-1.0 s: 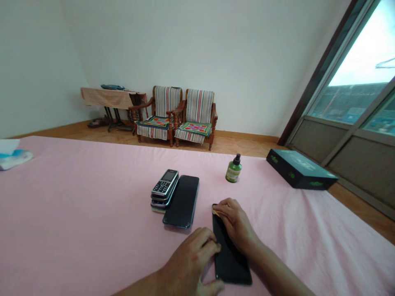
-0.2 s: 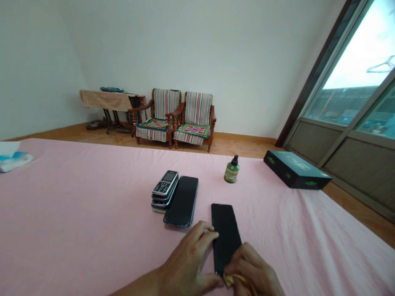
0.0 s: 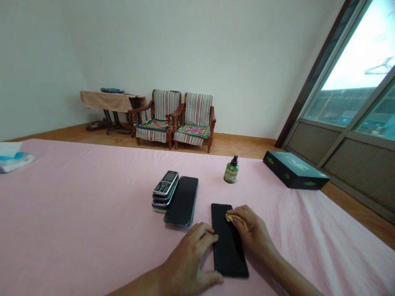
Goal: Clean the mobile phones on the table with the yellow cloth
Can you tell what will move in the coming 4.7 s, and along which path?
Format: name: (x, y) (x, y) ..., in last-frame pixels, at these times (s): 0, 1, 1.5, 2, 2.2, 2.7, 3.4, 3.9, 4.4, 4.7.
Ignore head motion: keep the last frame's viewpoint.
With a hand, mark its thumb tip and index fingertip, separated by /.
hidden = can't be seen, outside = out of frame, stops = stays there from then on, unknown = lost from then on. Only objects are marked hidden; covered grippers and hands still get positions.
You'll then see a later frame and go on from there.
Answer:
yellow cloth: (233, 218) (242, 235) (274, 202) (274, 202) (271, 203) (256, 212) stops
black smartphone: (228, 239) (229, 239) (249, 230) (258, 201) (258, 200) (253, 196) stops
black smartphone with blue edge: (183, 200) (183, 200) (183, 200) (183, 200) (183, 200) (183, 200) (186, 197) (187, 196) (191, 185) (195, 167)
left hand: (222, 291)/(222, 240) (220, 291)/(220, 232) (244, 273)/(238, 227) (258, 228)/(250, 200) (256, 232)/(251, 200) (191, 233)/(202, 219) (193, 226)/(193, 215) (193, 219)/(194, 211) (200, 192)/(202, 186) (202, 161)/(199, 163)
right hand: (234, 218)/(226, 217) (237, 234)/(229, 234) (270, 198)/(265, 195) (271, 199)/(264, 196) (268, 200)/(262, 198) (251, 208)/(245, 207) (253, 209)/(247, 208) (251, 210)/(245, 209) stops

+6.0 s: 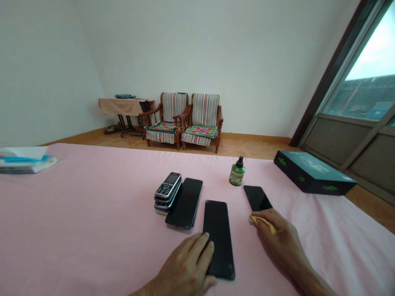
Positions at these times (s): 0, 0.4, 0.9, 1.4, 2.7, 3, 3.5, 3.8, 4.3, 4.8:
yellow cloth: (264, 222) (263, 221) (217, 214) (210, 205) (216, 232) (212, 211) (231, 210) (211, 206) (236, 208) (232, 208)
black smartphone with blue edge: (218, 237) (222, 236) (220, 239) (218, 245) (218, 242) (224, 251) (226, 241) (226, 249) (226, 242) (225, 243)
left hand: (217, 282)/(216, 248) (215, 274)/(218, 250) (217, 272)/(216, 258) (216, 269)/(217, 261) (221, 284)/(217, 271) (223, 281)/(216, 267) (220, 270)/(216, 267) (227, 287)/(217, 268) (226, 284)/(217, 268) outside/(216, 269)
right hand: (256, 218)/(250, 218) (255, 217)/(249, 214) (221, 216)/(212, 218) (215, 204)/(207, 210) (219, 229)/(209, 236) (217, 211)/(209, 215) (232, 209)/(226, 213) (217, 206)/(209, 212) (236, 206)/(231, 210) (232, 206)/(228, 211)

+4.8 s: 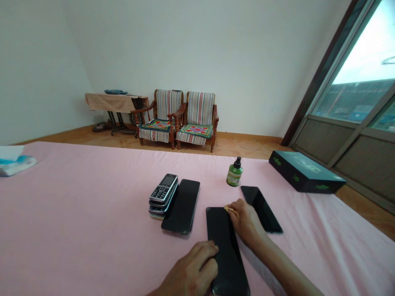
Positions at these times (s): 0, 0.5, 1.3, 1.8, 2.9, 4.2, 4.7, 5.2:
yellow cloth: (230, 210) (235, 230) (245, 273) (211, 217) (209, 207) hidden (231, 286) (226, 206)
black smartphone with blue edge: (225, 248) (225, 248) (225, 247) (225, 256) (225, 252) (226, 238) (226, 237) (227, 247)
left hand: outside/(216, 275) outside/(219, 276) outside/(217, 277) outside/(217, 281) (226, 293)/(215, 279) outside/(223, 253) outside/(224, 252) outside/(222, 264)
right hand: (230, 208)/(226, 213) (236, 230)/(230, 237) (244, 276)/(235, 282) (215, 216)/(207, 221) (214, 207)/(205, 212) (230, 287)/outside (236, 286)/outside (227, 207)/(222, 209)

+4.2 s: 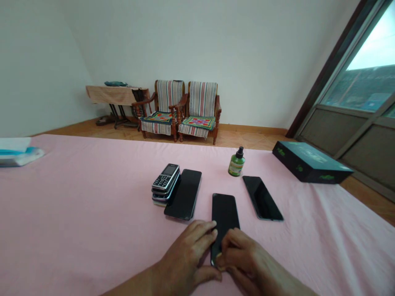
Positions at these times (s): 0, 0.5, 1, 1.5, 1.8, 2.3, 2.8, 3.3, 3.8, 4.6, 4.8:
yellow cloth: hidden (230, 266) (227, 195) (229, 218) (229, 254) (230, 202) (218, 210) (217, 238) (234, 206) (239, 222) (241, 234)
black smartphone with blue edge: (226, 224) (226, 223) (227, 232) (227, 234) (226, 228) (227, 234) (226, 238) (225, 228) (227, 232) stops
left hand: (224, 288)/(223, 237) (223, 287)/(223, 236) (219, 279)/(221, 246) (220, 282)/(222, 246) (219, 281)/(222, 247) (222, 281)/(221, 248) (222, 285)/(220, 249) (216, 281)/(216, 237) (221, 283)/(222, 238) (219, 280)/(220, 237) (219, 280)/(220, 237)
right hand: (229, 267)/(222, 279) (235, 266)/(225, 277) (228, 195)/(223, 197) (231, 218)/(223, 222) (233, 258)/(225, 265) (229, 202)/(224, 203) (220, 209)/(210, 210) (221, 239)/(212, 250) (233, 209)/(227, 211) (240, 224)/(233, 227) (244, 238)/(234, 239)

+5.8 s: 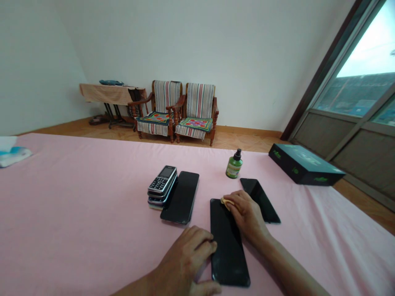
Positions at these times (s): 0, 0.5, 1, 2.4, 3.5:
yellow cloth: (226, 201) (222, 222) (251, 279) (218, 260) (240, 227)
black smartphone with blue edge: (227, 240) (227, 245) (225, 235) (224, 227) (227, 240)
left hand: outside/(221, 251) outside/(220, 248) outside/(220, 243) (210, 288)/(214, 224) (218, 295)/(221, 242)
right hand: (228, 202)/(221, 201) (226, 224)/(215, 228) (246, 282)/outside (229, 266)/(222, 282) (243, 228)/(236, 231)

